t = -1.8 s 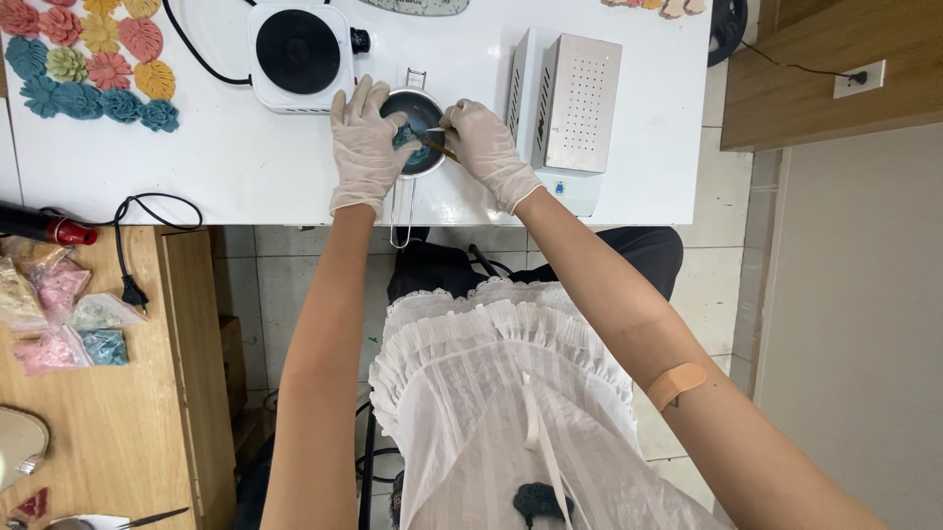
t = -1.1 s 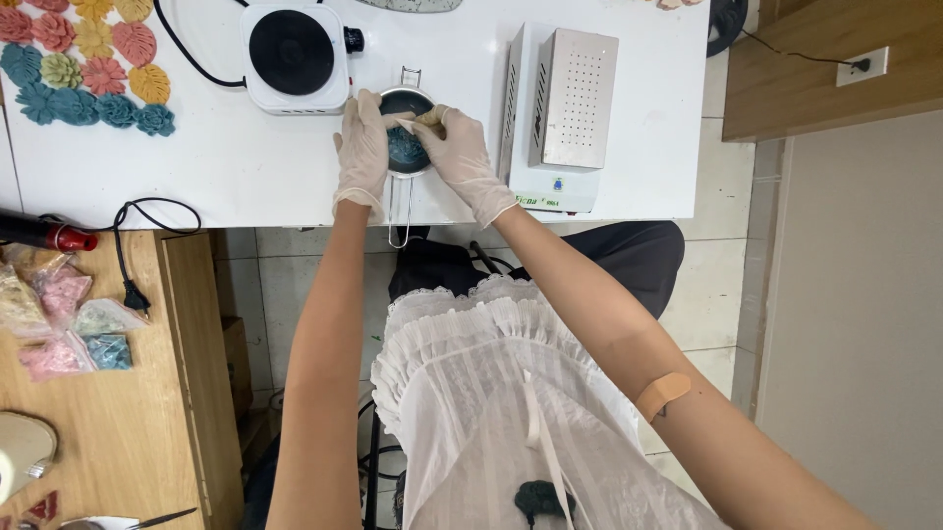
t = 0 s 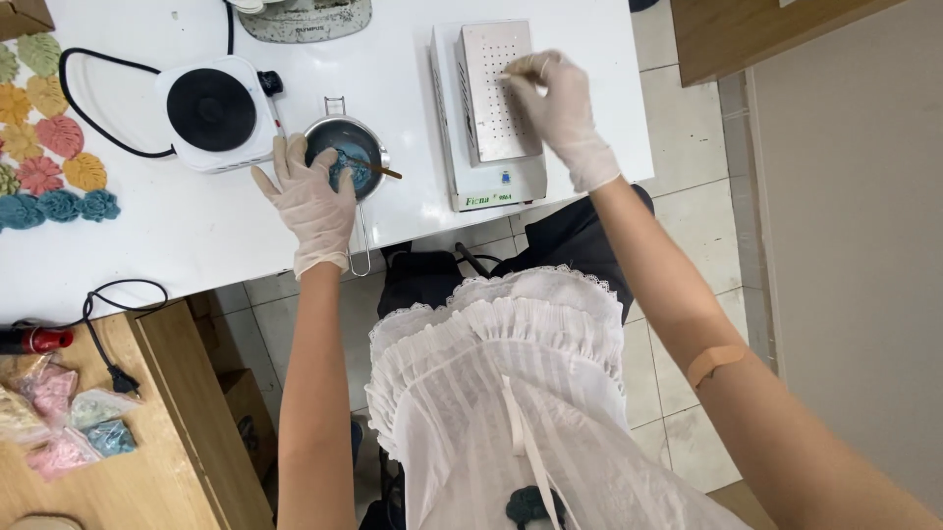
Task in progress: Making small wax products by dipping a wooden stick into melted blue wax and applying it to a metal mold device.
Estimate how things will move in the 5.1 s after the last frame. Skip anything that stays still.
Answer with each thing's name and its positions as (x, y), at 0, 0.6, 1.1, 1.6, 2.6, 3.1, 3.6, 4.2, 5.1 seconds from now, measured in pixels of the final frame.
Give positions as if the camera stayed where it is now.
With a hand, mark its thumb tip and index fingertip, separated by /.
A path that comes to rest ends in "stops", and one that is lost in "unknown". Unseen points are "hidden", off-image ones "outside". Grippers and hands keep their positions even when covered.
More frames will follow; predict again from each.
small white scraper: (508, 75) (516, 55) (520, 39) (518, 50) (524, 28) (503, 93) (537, 73) (498, 46) (483, 36)
left hand: (352, 178)/(336, 155) (427, 211)/(422, 192) (442, 215)/(436, 196) (446, 230)/(441, 210) (442, 243)/(437, 221) (444, 245)/(438, 223) (443, 249)/(437, 227) (444, 253)/(438, 230) (446, 262)/(441, 239)
right hand: (506, 80)/(509, 72) (514, 57)/(519, 56) (521, 40)/(529, 32) (519, 51)/(522, 48) (528, 31)/(533, 36) (502, 99)/(503, 94) (537, 81)/(536, 76) (498, 53)/(504, 54) (482, 37)/(487, 32)

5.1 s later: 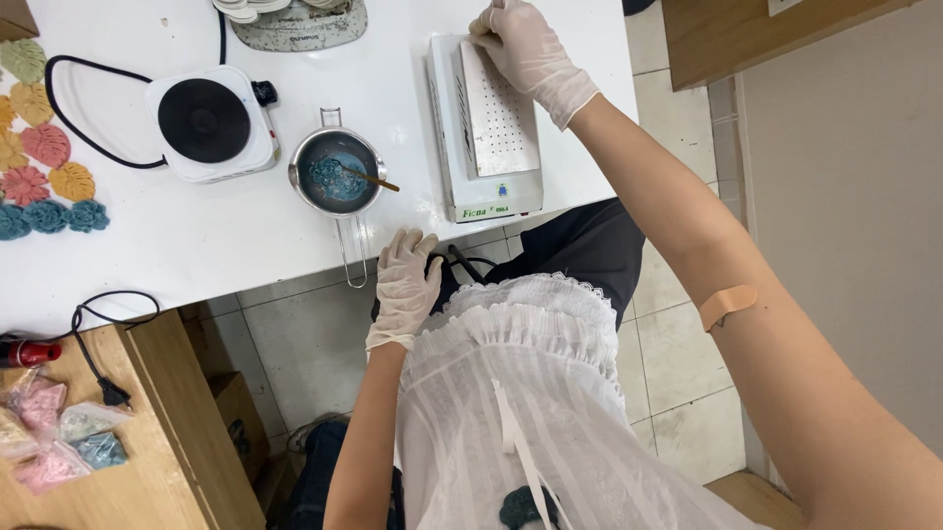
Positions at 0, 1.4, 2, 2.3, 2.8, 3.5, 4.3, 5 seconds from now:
small white scraper: (474, 35) (473, 88) (471, 62) (463, 45) (481, 41) (495, 111) (480, 53) (474, 99)
left hand: (438, 263)/(433, 239) (434, 269)/(427, 247) (429, 273)/(421, 250) (434, 267)/(425, 245) (431, 269)/(424, 247) (432, 266)/(426, 243) (424, 274)/(417, 252) (445, 209)/(428, 172)
right hand: (474, 37)/(479, 31) (472, 95)/(473, 87) (475, 73)/(475, 68) (465, 55)/(471, 49) (481, 45)/(486, 43) (498, 122)/(494, 111) (481, 59)/(484, 53) (478, 104)/(485, 96)

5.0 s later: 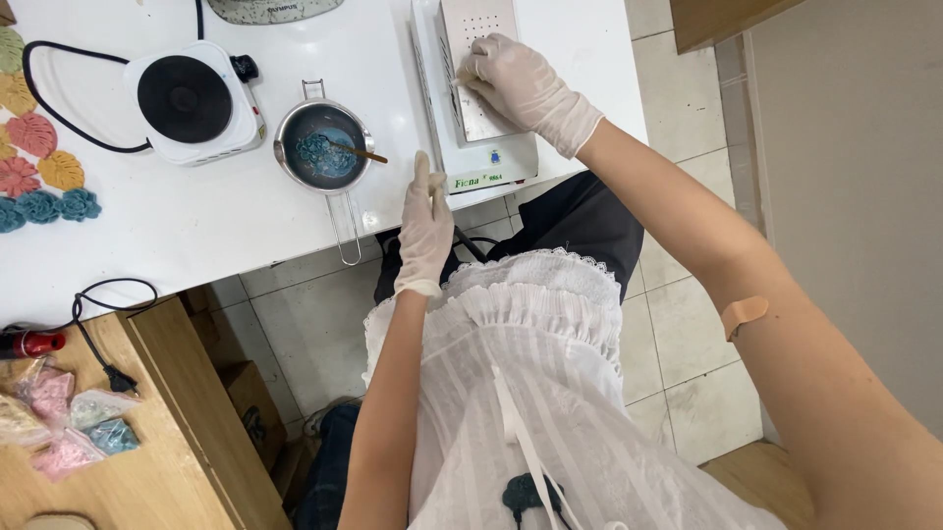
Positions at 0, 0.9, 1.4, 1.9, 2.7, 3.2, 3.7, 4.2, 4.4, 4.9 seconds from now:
small white scraper: (461, 77) (463, 114) (460, 118) (476, 104) (528, 119) (489, 134) (471, 136) (457, 137) (420, 141) (330, 160)
left hand: (438, 194)/(420, 156) (490, 175)/(453, 126) (492, 171)/(455, 124) (491, 170)/(455, 122) (479, 152)/(462, 130) (476, 156)/(462, 134) (462, 152)/(463, 141) (465, 159)/(454, 135) (422, 163)/(409, 136) (337, 179)/(321, 183)
right hand: (465, 82)/(472, 73) (467, 121)/(474, 112) (466, 125)/(470, 109) (488, 104)/(486, 96) (530, 122)/(536, 118) (491, 139)/(498, 132) (476, 142)/(482, 136) (462, 143)/(470, 138) (428, 148)/(428, 140) (340, 162)/(332, 146)

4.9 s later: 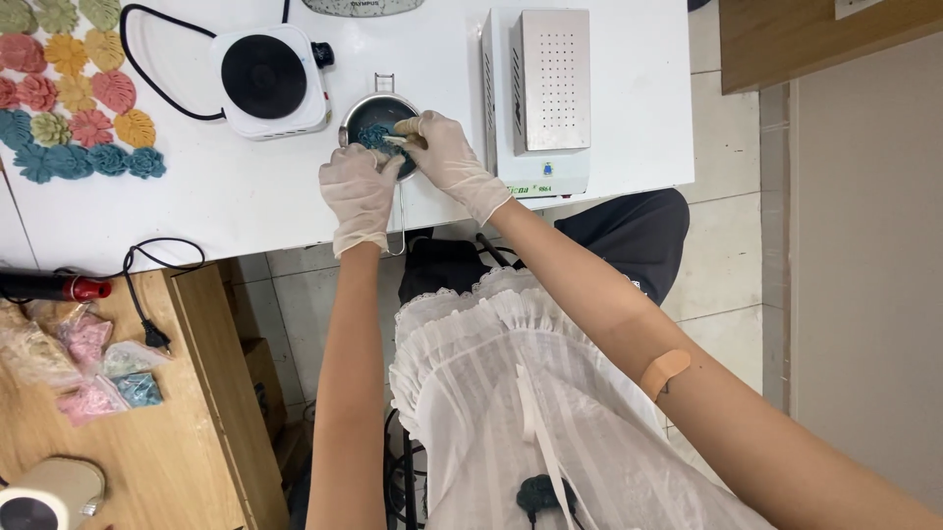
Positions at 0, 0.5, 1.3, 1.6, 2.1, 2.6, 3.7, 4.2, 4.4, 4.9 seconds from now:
small white scraper: (395, 140) (395, 137) (402, 130) (402, 127) (411, 142) (522, 49) (530, 155) (542, 12) (535, 43) (553, 74)
left hand: (397, 160)/(381, 161) (401, 158)/(367, 123) (394, 152)/(382, 129) (394, 150)/(387, 138) (395, 143)/(384, 143) (493, 160)/(480, 120) (531, 192)/(511, 140) (528, 196)/(529, 147) (514, 230)/(515, 182) (511, 226)/(510, 184)
right hand: (404, 144)/(399, 127) (405, 144)/(396, 129) (413, 131)/(409, 125) (417, 124)/(413, 117) (416, 145)/(414, 126) (527, 51)/(526, 41) (536, 166)/(533, 151) (545, 12)/(545, 7) (542, 47)/(545, 41) (555, 78)/(558, 75)

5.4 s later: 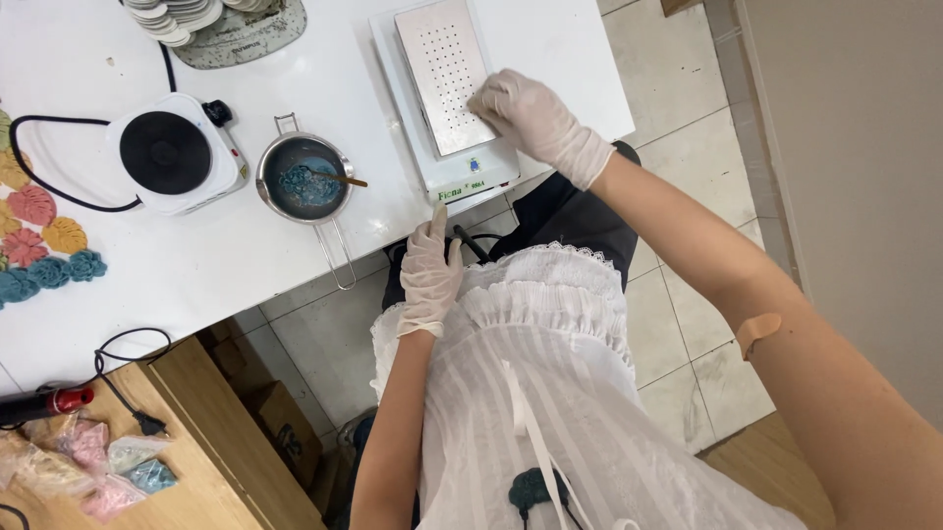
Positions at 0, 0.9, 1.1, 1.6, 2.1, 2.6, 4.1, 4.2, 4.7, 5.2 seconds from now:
small white scraper: (474, 106) (484, 130) (482, 123) (493, 133) (454, 159) (296, 195) (293, 181) (295, 183) (306, 185) (305, 172)
left hand: (456, 242)/(439, 204) (470, 252)/(453, 215) (470, 249)/(454, 214) (470, 254)/(457, 221) (433, 227)/(433, 206) (311, 203)/(280, 185) (309, 198)/(284, 178) (305, 191)/(289, 183) (310, 194)/(303, 180) (299, 191)/(284, 176)
right hand: (474, 114)/(481, 105) (487, 137)/(491, 130) (486, 132)/(484, 122) (496, 139)/(498, 130) (467, 163)/(457, 151) (311, 193)/(299, 179) (303, 173)/(296, 166) (305, 180)/(298, 171) (313, 187)/(306, 175) (316, 174)/(315, 163)

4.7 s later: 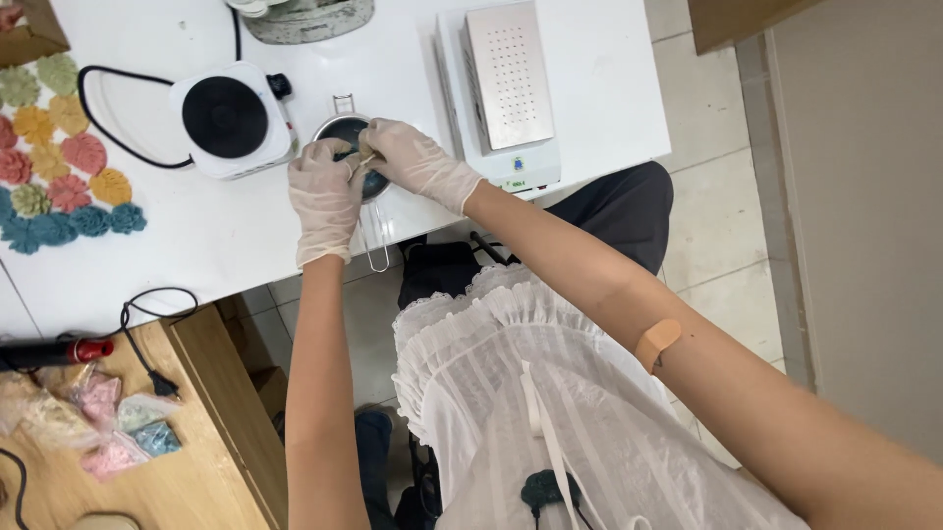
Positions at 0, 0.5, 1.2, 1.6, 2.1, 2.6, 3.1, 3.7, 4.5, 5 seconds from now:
small white scraper: (365, 160) (367, 148) (547, 144) (597, 117) (533, 66) (537, 72) stops
left hand: (366, 170)/(362, 156) (358, 166)/(346, 149) (473, 159)/(438, 83) (575, 140)/(470, 70) (573, 146)/(500, 61) (568, 136)/(500, 57) (566, 132)/(503, 56) (583, 141)/(506, 55) (577, 139)/(503, 55) (564, 136)/(505, 52)
right hand: (372, 163)/(368, 151) (377, 151)/(377, 141) (558, 145)/(555, 145) (598, 120)/(594, 106) (541, 68)/(534, 67) (542, 78)/(538, 68) (540, 82)/(539, 68) (540, 68)/(534, 66) (542, 72)/(538, 71) (541, 78)/(539, 67)

